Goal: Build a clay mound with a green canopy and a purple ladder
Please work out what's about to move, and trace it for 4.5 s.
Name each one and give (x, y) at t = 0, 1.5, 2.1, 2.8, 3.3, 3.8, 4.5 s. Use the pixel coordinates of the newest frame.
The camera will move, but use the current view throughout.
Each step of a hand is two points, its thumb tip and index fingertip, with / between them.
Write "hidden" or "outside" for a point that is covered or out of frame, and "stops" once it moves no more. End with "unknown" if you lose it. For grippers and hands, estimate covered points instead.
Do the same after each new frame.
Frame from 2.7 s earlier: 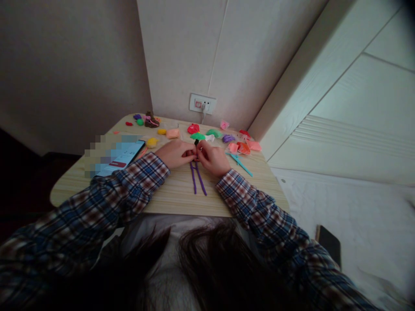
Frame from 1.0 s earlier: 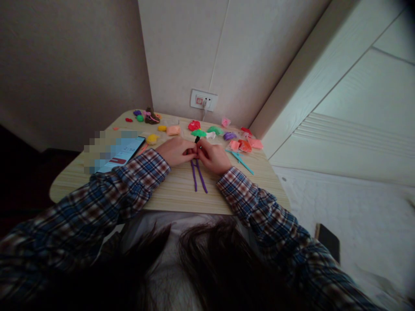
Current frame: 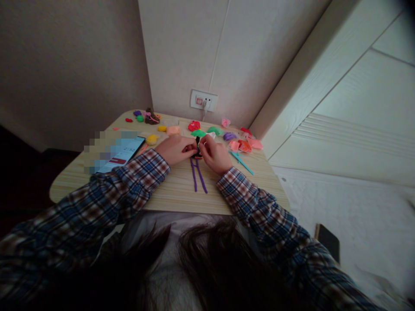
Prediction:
right hand: (199, 145)/(199, 146) (196, 149)/(196, 151) (197, 151)/(196, 152) stops

